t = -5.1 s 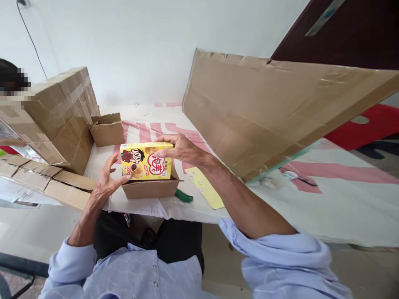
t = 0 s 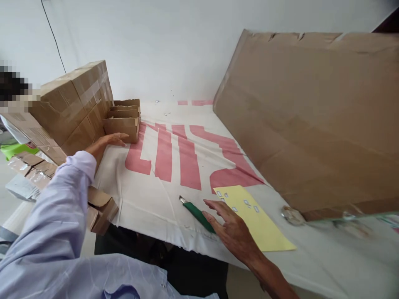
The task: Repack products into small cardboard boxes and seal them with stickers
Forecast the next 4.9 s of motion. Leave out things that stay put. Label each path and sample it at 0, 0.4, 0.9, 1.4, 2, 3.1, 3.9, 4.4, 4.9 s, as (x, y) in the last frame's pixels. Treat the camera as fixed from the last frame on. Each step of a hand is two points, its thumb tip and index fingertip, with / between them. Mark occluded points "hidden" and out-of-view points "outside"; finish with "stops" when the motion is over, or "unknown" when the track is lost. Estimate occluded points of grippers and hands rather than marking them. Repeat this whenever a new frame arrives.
green utility knife: (198, 215) (198, 215) (197, 213) (194, 219) (195, 204) (197, 212) (200, 220) stops
small cardboard box with green product: (100, 209) (100, 209) (140, 203) (137, 206) (146, 208) (148, 205) (150, 205) (159, 210) (167, 208)
left hand: (128, 146)/(129, 137) (69, 217)/(95, 187) (130, 212)/(134, 184) (120, 205)/(113, 193) (133, 204)/(122, 192) (129, 195)/(128, 188) (132, 194)/(128, 183) (132, 192)/(129, 185) (136, 183)/(131, 174)
right hand: (204, 209)/(201, 203) (202, 218)/(199, 209) (200, 216)/(197, 212) (197, 207)/(190, 204) (196, 199)/(194, 197) (193, 207)/(194, 205) (155, 178)/(153, 180) (177, 163)/(175, 169) (180, 171)/(179, 180)

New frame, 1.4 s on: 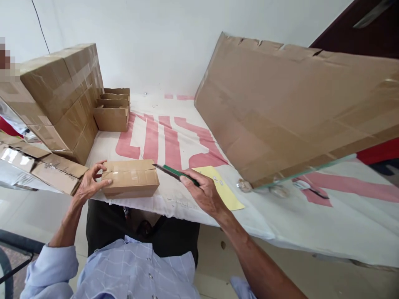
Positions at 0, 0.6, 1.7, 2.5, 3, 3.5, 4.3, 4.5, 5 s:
green utility knife: (178, 174) (177, 176) (179, 185) stops
small cardboard box with green product: (130, 178) (138, 179) (140, 176) (142, 175) (151, 173) (158, 173) (146, 172) (146, 174) (147, 176)
left hand: (114, 181)/(106, 173) (126, 181)/(115, 172) (122, 173)/(121, 168) (125, 172)/(121, 164) (125, 170)/(122, 164) (128, 161)/(124, 154) (126, 161)/(125, 155) (126, 160)/(125, 155) (124, 166)/(125, 171)
right hand: (180, 176)/(174, 177) (178, 176)/(176, 176) (176, 183)/(176, 182) (146, 156)/(143, 160) (165, 137)/(163, 146) (167, 148)/(166, 156) (153, 142)/(152, 147) (148, 156)/(145, 153) (152, 167)/(152, 164)

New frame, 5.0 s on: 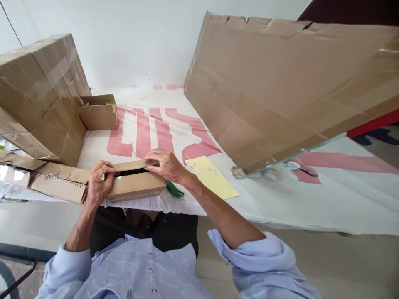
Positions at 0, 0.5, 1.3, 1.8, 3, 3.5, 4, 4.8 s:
small cardboard box with green product: (137, 180) (136, 181) (132, 178) (132, 181) (138, 178) (136, 177) (135, 179) (132, 170)
left hand: (114, 169)/(115, 175) (112, 169)/(115, 172) (112, 163)/(113, 159) (126, 188)/(110, 161) (128, 195)/(110, 163) (127, 193)/(110, 163) (125, 184)/(115, 169) (134, 185)/(136, 187)
right hand: (144, 167)/(143, 164) (142, 159)/(144, 165) (156, 192)/(153, 199) (146, 187)/(143, 187) (136, 185)/(128, 173) (134, 187)/(127, 171) (132, 176)/(129, 179) (126, 183)/(134, 187)

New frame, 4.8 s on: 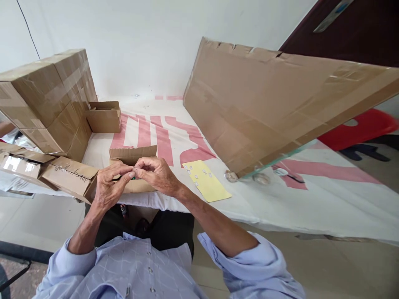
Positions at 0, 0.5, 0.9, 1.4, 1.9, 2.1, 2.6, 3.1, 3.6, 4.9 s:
small white sticker: (134, 172) (138, 172) (139, 173) (136, 174) (141, 175) (142, 177) (144, 183) (146, 181) (144, 180) (225, 179)
left hand: (137, 173)/(139, 175) (141, 173)/(143, 176) (142, 175)/(143, 176) (135, 173)/(137, 176) (143, 178)/(142, 182) (144, 179)/(144, 184) (151, 188)/(148, 182) (145, 188)/(151, 186) (146, 179)/(145, 186) (233, 178)/(219, 178)
right hand: (130, 171)/(137, 177) (137, 170)/(139, 178) (134, 172)/(140, 176) (139, 173)/(139, 178) (142, 176)/(139, 176) (143, 177)/(141, 178) (141, 180)/(146, 174) (143, 179)/(147, 178) (142, 181)/(148, 181) (231, 182)/(214, 185)

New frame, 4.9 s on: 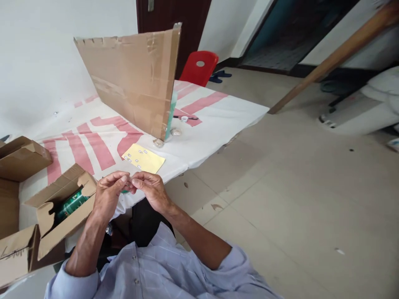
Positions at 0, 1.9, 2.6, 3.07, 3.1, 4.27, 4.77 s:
crumpled ball of tape: (158, 143) (166, 160) (134, 211) (131, 220) (130, 221) (122, 186) (162, 152)
left hand: (129, 178)/(129, 178) (150, 162)/(151, 166) (133, 228)/(134, 188) (130, 242)/(135, 213) (130, 242)/(135, 215) (125, 189)/(126, 179) outside
right hand: (131, 181)/(131, 185) (168, 184)/(170, 182) (148, 192)/(142, 199) (145, 201)/(138, 208) (145, 202)/(138, 208) (116, 182)/(110, 186) (151, 140)/(169, 151)

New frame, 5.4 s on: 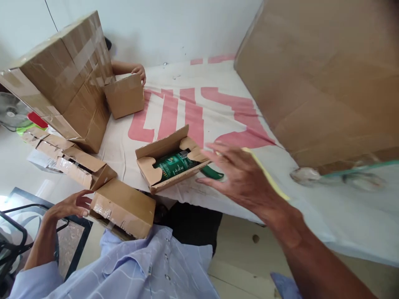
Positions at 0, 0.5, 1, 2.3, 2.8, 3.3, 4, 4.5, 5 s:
small cardboard box with green product: (171, 161) (164, 167) (160, 160) (165, 162) (163, 161) (163, 160) (165, 152) (174, 151) (172, 153)
green bottle: (175, 164) (173, 168) (168, 161) (177, 165) (173, 163) (173, 163) (172, 158) (175, 157) (167, 160)
small cardboard box with purple product: (123, 209) (130, 212) (140, 197) (141, 191) (131, 184) (127, 169) stops
left hand: (89, 212)/(95, 194) (109, 206)/(110, 194) (119, 174)/(114, 176) (119, 194)/(124, 172) (111, 187)/(110, 173) (102, 159)/(116, 150) (147, 149)/(150, 142) (160, 156)/(160, 141) (164, 149)/(155, 143)
right hand: (200, 169)/(202, 151) (195, 169)/(196, 172) (197, 161)/(190, 162) (204, 166)/(199, 170) (202, 165)/(197, 168) (204, 166)/(196, 166) (202, 165)/(193, 164) (187, 159)/(188, 159) (177, 166)/(169, 154)

